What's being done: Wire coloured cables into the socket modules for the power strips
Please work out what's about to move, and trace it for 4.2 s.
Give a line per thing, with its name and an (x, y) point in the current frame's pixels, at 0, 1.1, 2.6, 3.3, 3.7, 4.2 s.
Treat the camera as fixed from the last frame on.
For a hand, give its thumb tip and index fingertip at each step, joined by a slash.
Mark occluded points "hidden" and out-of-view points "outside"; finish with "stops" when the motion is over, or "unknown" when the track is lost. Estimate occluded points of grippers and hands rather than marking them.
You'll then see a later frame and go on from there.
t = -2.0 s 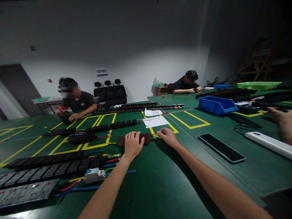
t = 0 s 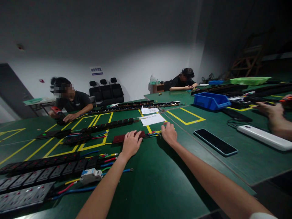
right hand: (164, 125)/(164, 124) (160, 127)/(159, 133) (154, 131)/(157, 132) (152, 133)/(155, 133) stops

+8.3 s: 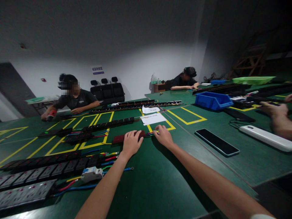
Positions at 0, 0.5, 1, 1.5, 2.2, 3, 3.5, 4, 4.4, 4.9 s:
right hand: (155, 131)/(156, 129) (159, 126)/(159, 127) (156, 127)/(157, 130) (156, 128)/(159, 132) (157, 130)/(160, 134) (157, 131)/(160, 135) (157, 125)/(157, 132) (155, 126)/(154, 130) (155, 125)/(155, 129) (154, 129)/(155, 132)

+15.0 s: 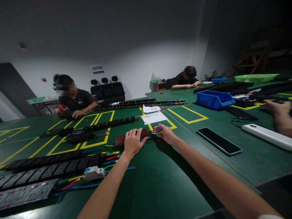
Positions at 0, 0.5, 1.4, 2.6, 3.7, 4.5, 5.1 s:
right hand: (159, 125)/(155, 128) (158, 126)/(156, 126) (155, 127)/(156, 127) (157, 125)/(156, 127) (153, 127)/(154, 130) (149, 130)/(151, 132) (152, 126)/(153, 129)

